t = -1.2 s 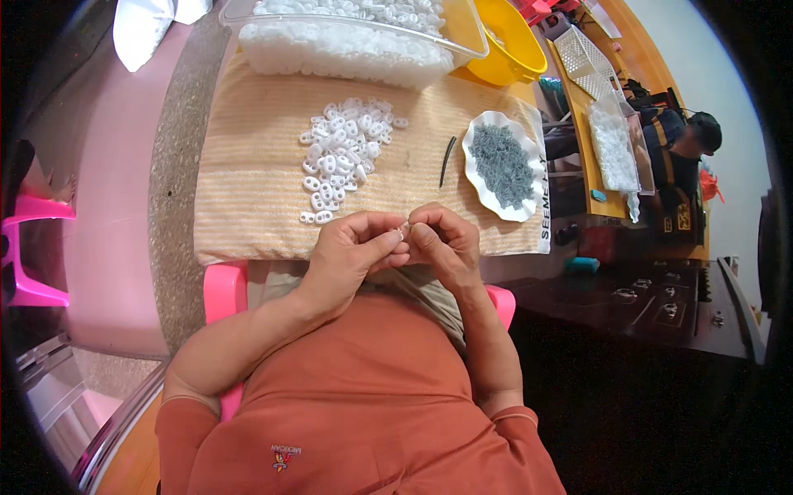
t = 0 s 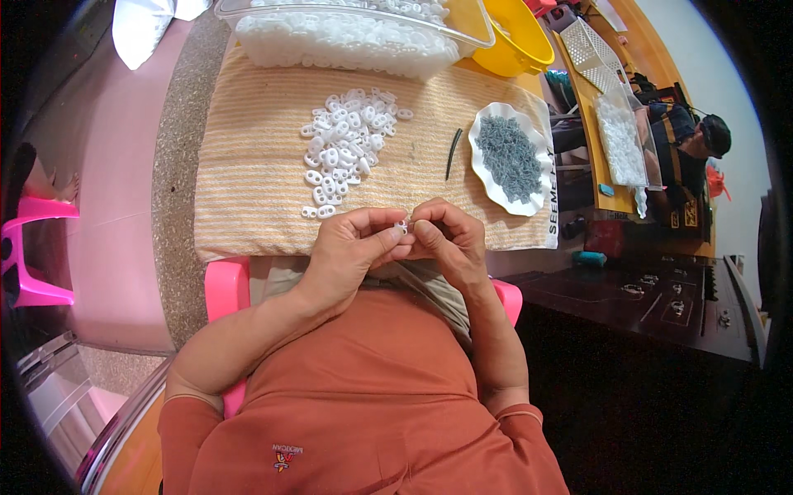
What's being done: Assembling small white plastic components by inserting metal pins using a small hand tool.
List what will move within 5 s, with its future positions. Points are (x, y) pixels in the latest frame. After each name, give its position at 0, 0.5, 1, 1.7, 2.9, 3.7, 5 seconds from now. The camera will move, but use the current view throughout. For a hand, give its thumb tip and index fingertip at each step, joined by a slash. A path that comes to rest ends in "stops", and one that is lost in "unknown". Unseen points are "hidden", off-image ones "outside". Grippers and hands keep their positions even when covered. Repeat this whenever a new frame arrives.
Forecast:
white oval two-hole plastic shell: (404, 114) (404, 114) (404, 114) (404, 114) (404, 114) (404, 114) (415, 126)
right hand: (419, 223)/(415, 220) (417, 225)/(413, 224) (416, 226)/(412, 225) (411, 231)/(409, 233) (416, 227)/(408, 233) (420, 165)/(422, 156) (418, 134)/(422, 127)

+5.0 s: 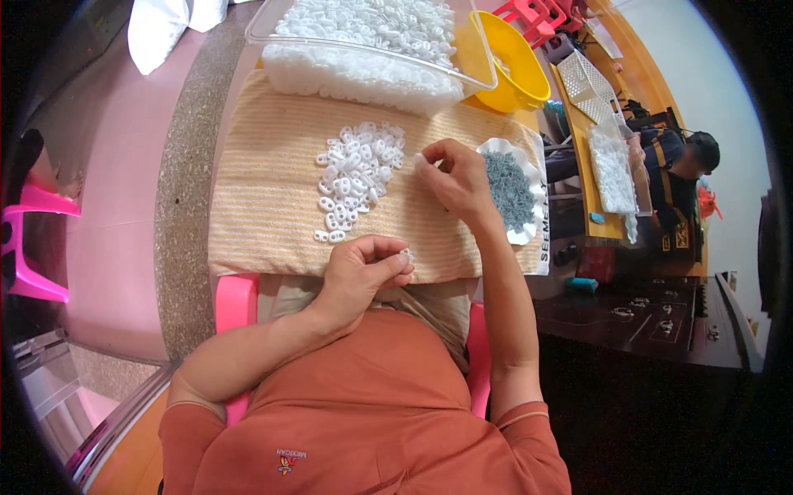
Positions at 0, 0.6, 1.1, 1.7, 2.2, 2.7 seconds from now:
white oval two-hole plastic shell: (420, 160) (439, 205) (444, 205) (446, 207) (443, 228) (439, 238)
right hand: (422, 166)/(426, 160) (446, 213)/(443, 208) (447, 215)/(448, 211) (446, 213)/(440, 202) (444, 229)/(438, 224) (442, 241)/(433, 228)

